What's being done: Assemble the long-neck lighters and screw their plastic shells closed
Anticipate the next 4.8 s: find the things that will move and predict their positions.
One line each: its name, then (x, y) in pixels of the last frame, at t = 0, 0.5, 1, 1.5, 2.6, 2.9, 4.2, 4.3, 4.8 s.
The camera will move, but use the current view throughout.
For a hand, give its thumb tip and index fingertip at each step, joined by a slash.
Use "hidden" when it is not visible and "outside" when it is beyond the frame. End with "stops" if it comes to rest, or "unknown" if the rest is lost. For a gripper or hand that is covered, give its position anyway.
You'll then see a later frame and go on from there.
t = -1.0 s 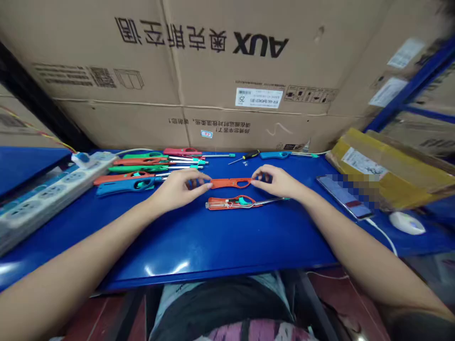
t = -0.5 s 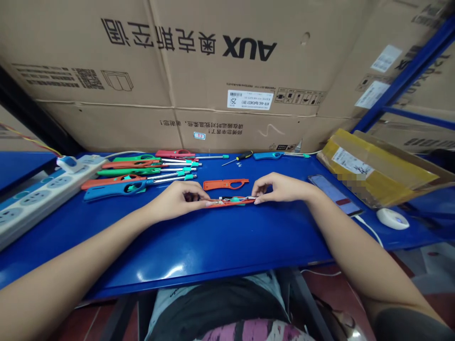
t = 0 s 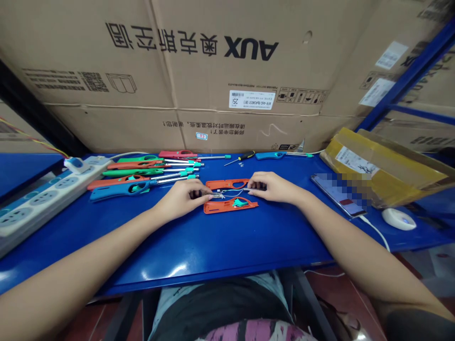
orange lighter shell base half: (229, 207) (226, 206) (231, 213) (234, 215) (230, 213) (230, 208) stops
teal lighter trigger: (240, 203) (239, 201) (240, 190) (241, 188) (245, 183) (235, 183) (248, 187) (247, 187) hidden
left hand: (215, 196)/(214, 195) (218, 216)/(217, 206) (214, 227)/(219, 213) (213, 203)/(218, 196) (214, 221)/(218, 212) (229, 207)/(230, 195) (208, 200)/(212, 198) (209, 198)/(215, 196) (219, 212)/(223, 198)
right hand: (249, 192)/(248, 190) (244, 200)/(248, 205) (247, 190)/(247, 188) (249, 192)/(251, 190) (245, 179)/(240, 177) (232, 179)/(224, 178) (247, 191)/(244, 186) (244, 193)/(239, 188) (233, 202)/(230, 200)

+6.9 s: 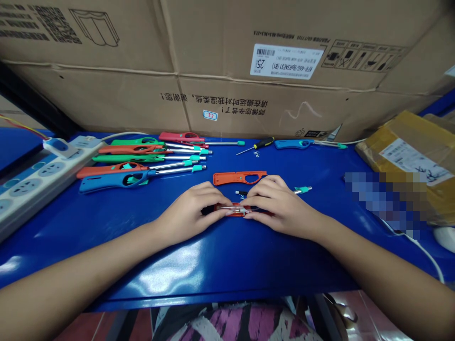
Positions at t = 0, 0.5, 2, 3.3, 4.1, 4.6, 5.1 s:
orange lighter shell base half: (239, 211) (239, 210) (240, 210) (244, 207) (242, 201) (244, 206) (246, 212)
left hand: (231, 213)/(236, 209) (229, 211)/(233, 208) (230, 212)/(235, 209) (228, 216)/(244, 209) (223, 211)/(237, 204) (225, 215)/(239, 211) (229, 222)/(245, 217)
right hand: (247, 215)/(242, 208) (249, 210)/(248, 209) (246, 208)/(247, 209) (266, 190)/(262, 189) (279, 201)/(280, 203) (272, 195)/(267, 194) (255, 198)/(256, 198)

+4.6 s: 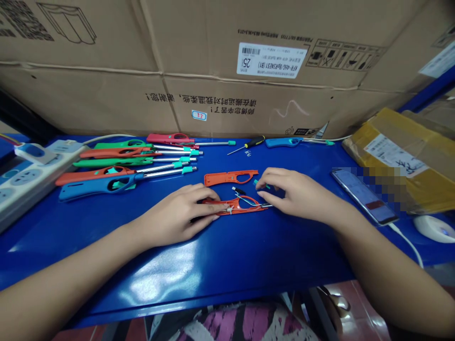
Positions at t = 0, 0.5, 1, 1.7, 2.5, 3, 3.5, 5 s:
teal lighter trigger: (257, 183) (257, 183) (257, 183) (257, 183) (257, 183) (257, 183) (257, 183) (248, 180)
left hand: (216, 216)/(231, 211) (220, 223)/(236, 217) (221, 224)/(237, 216) (220, 222)/(237, 213) (220, 222)/(236, 213) (218, 223)/(236, 217) (219, 223)/(236, 215) (239, 200)/(239, 193)
right hand: (263, 194)/(258, 194) (247, 198)/(248, 198) (260, 205)/(260, 205) (259, 214)/(262, 210) (249, 207)/(238, 209) (249, 206)/(237, 209) (249, 207)/(234, 209) (248, 186)/(253, 178)

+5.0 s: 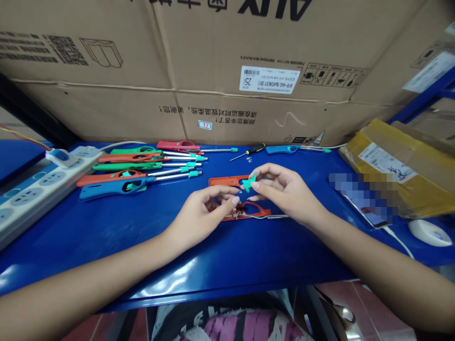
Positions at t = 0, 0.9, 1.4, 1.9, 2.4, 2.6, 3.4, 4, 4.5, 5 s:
teal lighter trigger: (249, 183) (243, 203) (252, 198) (250, 208) (248, 210) (247, 208) (245, 207) stops
left hand: (241, 200)/(241, 195) (234, 205)/(237, 199) (231, 217)/(238, 200) (231, 221)/(239, 213) (231, 220)/(241, 213) (231, 220)/(241, 213) (231, 220)/(240, 214) stops
right hand: (250, 187)/(254, 181) (243, 212)/(245, 201) (254, 205)/(248, 198) (254, 210)/(248, 207) (255, 213)/(255, 216) (255, 210)/(258, 213) (253, 209)/(255, 213) (251, 207)/(248, 211) (251, 208)/(251, 201) (254, 208)/(254, 212)

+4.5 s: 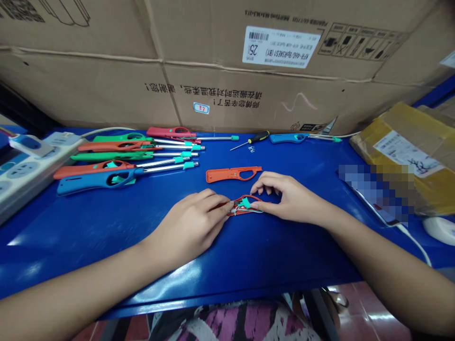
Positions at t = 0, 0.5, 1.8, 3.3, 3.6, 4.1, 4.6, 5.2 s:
orange lighter shell base half: (237, 207) (237, 206) (239, 202) (237, 207) (227, 207) (225, 207) (224, 206) (226, 202)
lighter fuel tank with wired metal neck: (236, 209) (236, 209) (235, 207) (236, 210) (227, 209) (225, 209) (224, 208) (225, 204)
teal lighter trigger: (245, 203) (245, 202) (244, 204) (248, 204) (236, 204) (235, 204) (235, 203) (238, 200)
left hand: (229, 217)/(238, 207) (229, 217)/(237, 209) (229, 208)/(238, 198) (214, 207)/(232, 200) (196, 210)/(222, 201) (196, 209)/(221, 204) (203, 216)/(219, 210) (205, 211)/(217, 197)
right hand: (253, 204)/(253, 197) (257, 205)/(256, 208) (248, 210)/(249, 205) (279, 208)/(281, 201) (270, 219)/(271, 214) (267, 210)/(264, 208) stops

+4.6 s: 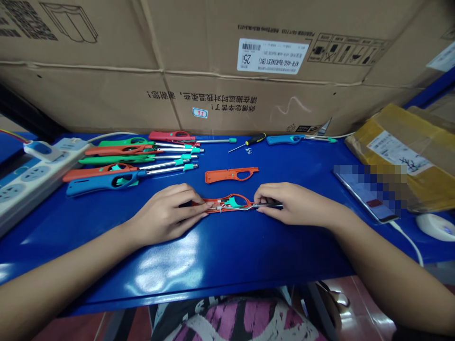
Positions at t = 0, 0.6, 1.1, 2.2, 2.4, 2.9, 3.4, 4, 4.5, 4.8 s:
orange lighter shell base half: (221, 205) (222, 201) (223, 201) (225, 201) (225, 202) (225, 202) (236, 203) stops
lighter fuel tank with wired metal neck: (221, 207) (222, 203) (223, 203) (225, 203) (225, 204) (225, 204) (236, 205) stops
teal lighter trigger: (232, 202) (234, 199) (234, 199) (237, 200) (240, 200) (240, 199) (250, 197) (248, 200) stops
left hand: (202, 214)/(217, 209) (203, 209)/(214, 196) (190, 215)/(209, 204) (199, 211)/(206, 205) (193, 213)/(208, 205) (196, 214)/(211, 207) (209, 219)/(224, 213) (211, 213)/(226, 205) (221, 207)/(226, 200) (229, 207)/(242, 197)
right hand: (262, 208)/(259, 208) (263, 209)/(259, 208) (262, 209)/(259, 208) (262, 208)/(260, 209) (263, 208)/(260, 209) (265, 210)/(263, 208) (253, 202)/(252, 196) (253, 203)/(249, 199) (252, 203)/(246, 199) (251, 203)/(250, 198)

